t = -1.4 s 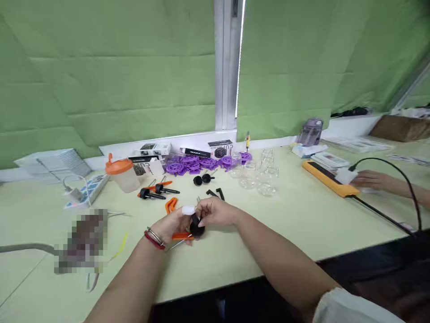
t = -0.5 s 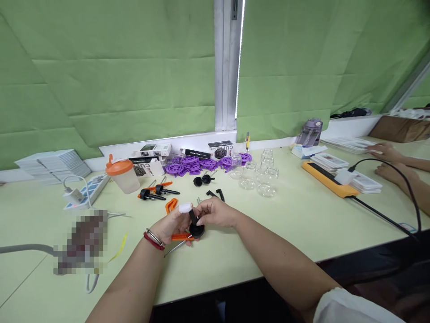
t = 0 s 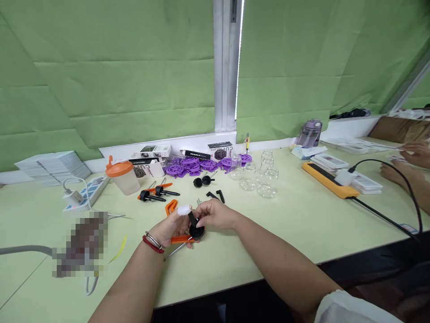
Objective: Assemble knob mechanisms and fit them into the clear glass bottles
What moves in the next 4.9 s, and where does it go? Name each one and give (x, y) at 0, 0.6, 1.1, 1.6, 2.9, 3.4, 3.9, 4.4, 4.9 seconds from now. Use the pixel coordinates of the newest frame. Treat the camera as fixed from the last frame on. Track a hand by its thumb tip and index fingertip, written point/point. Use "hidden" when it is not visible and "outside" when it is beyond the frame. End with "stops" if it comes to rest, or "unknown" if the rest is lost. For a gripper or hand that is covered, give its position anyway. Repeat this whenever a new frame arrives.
black knob assembly with orange lever: (196, 231) (184, 197) (188, 188) (181, 214) (167, 183) (171, 187) (175, 184) (170, 185) (170, 185)
left hand: (192, 206)/(202, 223) (158, 199)/(183, 188) (207, 224)/(182, 187) (186, 199)/(185, 201) (168, 176)/(166, 182) (170, 181)/(166, 185) (177, 178)/(174, 177) (194, 182)/(199, 174) (167, 202)/(167, 203)
right hand: (197, 227)/(197, 222) (200, 202)/(197, 213) (194, 211)/(202, 219) (198, 213)/(198, 216) (197, 218)/(196, 217) (212, 197)/(210, 200) (214, 197)/(213, 201) (217, 195)/(216, 199) (218, 194)/(217, 196)

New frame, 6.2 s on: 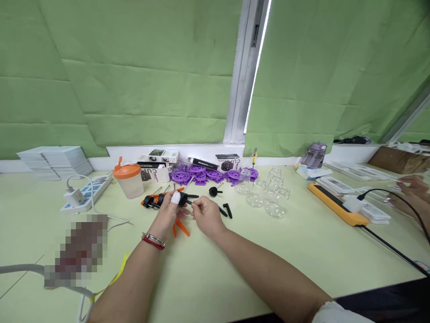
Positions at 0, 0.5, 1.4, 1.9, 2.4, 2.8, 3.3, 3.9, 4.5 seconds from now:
black round knob with metal rod: (181, 199) (167, 203) (186, 208) (194, 211) (200, 217) (202, 217) (181, 203) (182, 204) (213, 223)
orange bent lever: (181, 225) (181, 223) (222, 198) (216, 209) (211, 214) (213, 213) (193, 197) (193, 198) (223, 222)
small metal spring: (206, 218) (206, 218) (206, 218) hidden hidden hidden (206, 216) (211, 214) (219, 211)
left hand: (178, 192)/(182, 193) (168, 189)/(172, 196) (200, 211)/(196, 202) (209, 218)/(200, 198) (213, 222)/(208, 200) (211, 217)/(215, 207) (189, 197)/(188, 190) (190, 199)/(187, 191) (224, 229)/(226, 215)
right hand: (194, 205)/(193, 207) (185, 236)/(186, 229) (231, 209)/(228, 207) (227, 218)/(221, 215) (223, 222)/(220, 219) (221, 219)/(218, 219) (206, 230)/(205, 232) (201, 247)/(200, 250) (226, 208)/(223, 206)

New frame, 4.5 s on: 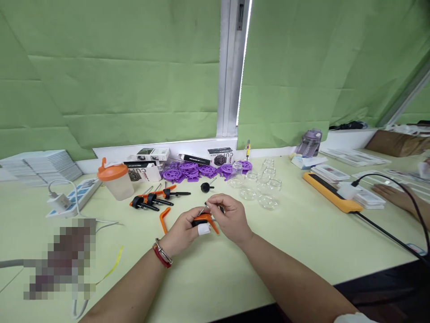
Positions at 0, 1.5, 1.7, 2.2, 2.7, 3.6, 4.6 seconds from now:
black round knob with metal rod: (199, 222) (183, 208) (188, 209) (185, 213) stops
orange bent lever: (210, 220) (190, 197) (197, 200) (191, 200) (185, 200) stops
black L-shaped plastic piece: (219, 205) (219, 205) (219, 205) (219, 205) (219, 201) (201, 217) (201, 216)
left hand: (211, 227)/(214, 212) (181, 197)/(185, 196) (188, 200)/(191, 198) (197, 205)/(191, 211) (193, 204)/(187, 206) (191, 204)/(186, 208) (192, 207)/(186, 207)
right hand: (212, 205)/(208, 203) (192, 224)/(196, 232) (193, 223)/(195, 231) (198, 226)/(203, 229) (220, 203)/(223, 204) (205, 218)/(201, 219) (205, 217)/(201, 219)

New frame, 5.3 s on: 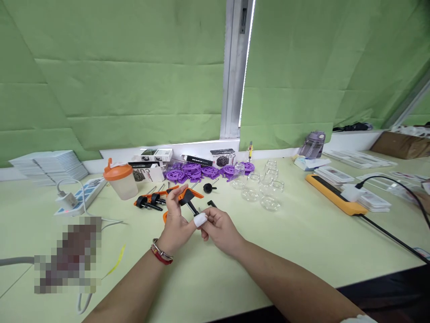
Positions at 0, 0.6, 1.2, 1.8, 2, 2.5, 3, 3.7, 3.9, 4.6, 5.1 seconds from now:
black round knob with metal rod: (187, 196) (194, 195) (194, 197) (196, 201) (196, 202) (196, 202) (195, 202) (188, 208) (190, 217) (193, 232) (194, 233)
orange bent lever: (194, 193) (190, 203) hidden hidden hidden hidden hidden (180, 218) (176, 233) (179, 242) (178, 242)
black L-shaped plastic piece: (198, 218) (204, 226) (204, 229) (203, 231) (205, 232) (207, 231) (208, 230) (193, 218) (193, 219) (193, 223) (193, 225)
left hand: (204, 216)/(184, 188) (211, 238)/(191, 186) (207, 233)/(195, 187) (209, 239)/(199, 188) (213, 238)/(200, 189) (212, 240)/(201, 192) (212, 237)/(201, 193) (198, 224)/(189, 192) (185, 212)/(190, 199) (194, 214)/(200, 216) (197, 216)/(202, 219)
right hand: (198, 221)/(201, 221) (201, 221)/(202, 223) (201, 219)/(203, 224) (201, 220)/(203, 224) (200, 220)/(203, 225) (201, 218)/(204, 224) (201, 217)/(204, 223) (210, 208)/(206, 207) (213, 211)/(207, 213) (210, 216)/(209, 220) (198, 219)/(195, 219)

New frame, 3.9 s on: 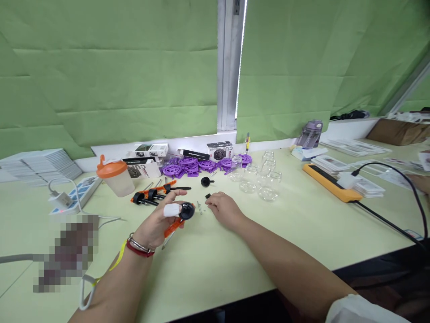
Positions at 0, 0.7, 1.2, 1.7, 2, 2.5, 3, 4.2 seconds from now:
black round knob with metal rod: (187, 211) (191, 226) stops
orange bent lever: (173, 228) (177, 236) stops
left hand: (182, 206)/(186, 193) (191, 208)/(198, 210) (194, 210)/(200, 212) (194, 212)/(197, 214) stops
right hand: (211, 204)/(205, 206) (208, 209)/(208, 213) (195, 213)/(192, 213) (194, 220)/(191, 220) (193, 220)/(191, 221) (193, 223)/(195, 219) (194, 228)/(195, 217) (192, 228)/(199, 218)

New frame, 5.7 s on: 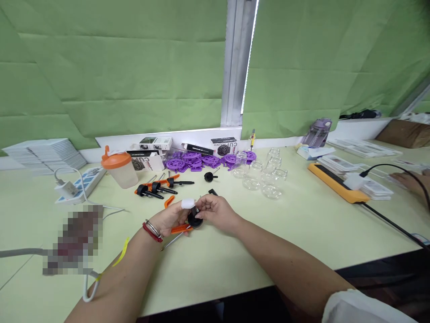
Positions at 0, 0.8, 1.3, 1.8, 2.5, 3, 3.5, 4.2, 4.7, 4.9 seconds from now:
black round knob with metal rod: (195, 218) (183, 188) (180, 175) (182, 179) stops
black round knob with metal rod: (209, 177) (209, 177) (209, 177) (209, 177) (208, 177) (193, 179) (155, 189) (168, 194) (178, 198) (181, 200)
orange bent lever: (179, 230) (187, 177) (186, 170) (188, 175) stops
orange bent lever: (167, 203) (167, 203) (167, 203) (167, 203) (167, 203) (167, 203) (167, 208) (210, 185) (211, 186) (209, 191)
black L-shaped plastic piece: hidden (198, 195) (189, 179) (193, 183) stops
left hand: (195, 202)/(200, 209) (182, 187)/(176, 179) (156, 181)/(155, 179) (147, 183)/(148, 183) (151, 183)/(150, 183) (155, 182)/(158, 183) (165, 181)/(162, 185) (179, 190)/(178, 189) (191, 198)/(187, 191) (194, 201)/(189, 189)
right hand: (196, 218)/(198, 209) (197, 202)/(202, 208) (193, 183)/(194, 185) (194, 183)/(194, 184) (211, 176)/(216, 179) (200, 180)/(204, 188) (166, 213)/(173, 205) (216, 192)/(219, 194) (217, 196)/(218, 197) (216, 197)/(217, 199)

